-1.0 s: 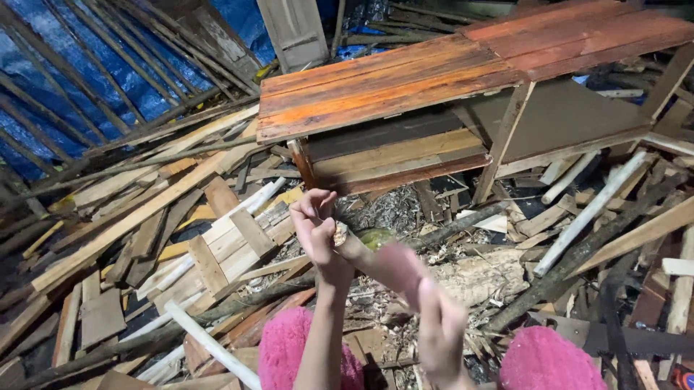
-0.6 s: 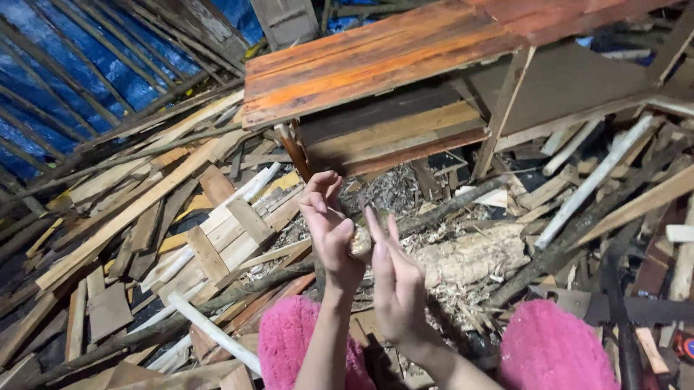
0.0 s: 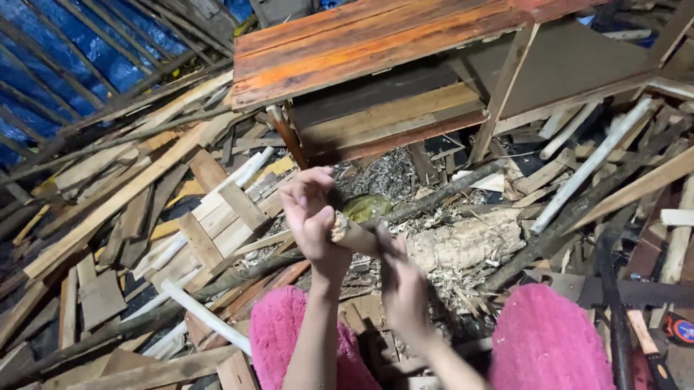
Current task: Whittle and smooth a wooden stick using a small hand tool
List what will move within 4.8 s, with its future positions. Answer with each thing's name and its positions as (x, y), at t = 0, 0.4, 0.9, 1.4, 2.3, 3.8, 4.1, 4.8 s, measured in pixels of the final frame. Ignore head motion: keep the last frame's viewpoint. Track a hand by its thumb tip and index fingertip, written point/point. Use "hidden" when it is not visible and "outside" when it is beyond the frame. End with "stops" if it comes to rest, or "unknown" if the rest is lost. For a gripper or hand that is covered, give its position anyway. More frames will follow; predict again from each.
pale wooden stick: (359, 237) (354, 237) (349, 236) (348, 234) (353, 241) (348, 229) (335, 229) (324, 225)
piece of sandpaper: (383, 237) (376, 239) (388, 238) (371, 231) (372, 225) (379, 229) (368, 233) (352, 219)
left hand: (329, 213)/(307, 200) (317, 208)/(300, 205) (291, 209)/(283, 211) (302, 205)/(281, 204) (315, 209)/(291, 204) (315, 189)/(321, 177) (310, 200)/(314, 166) (306, 196)/(313, 174)
right hand: (386, 256)/(378, 251) (380, 267)/(372, 243) (392, 250)/(382, 226) (382, 252)/(367, 231) (385, 243)/(370, 238) (399, 241)/(378, 235) (362, 249)/(349, 254) (336, 237)/(329, 214)

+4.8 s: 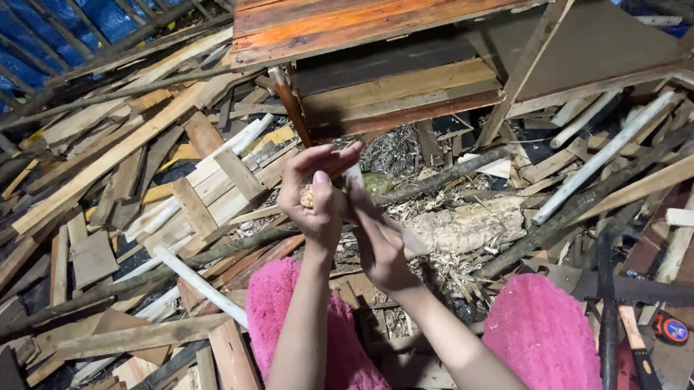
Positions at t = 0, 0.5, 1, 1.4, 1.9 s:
piece of sandpaper: (369, 200) (363, 201) (398, 227) (404, 227) (404, 229)
left hand: (324, 172)/(332, 149) (325, 175)/(317, 156) (329, 176)/(318, 154) (342, 183)/(361, 166) (328, 180)/(346, 156)
right hand: (350, 218)/(345, 194) (360, 217)/(347, 196) (361, 234)/(356, 203) (361, 238)/(356, 207) (363, 226)/(355, 207)

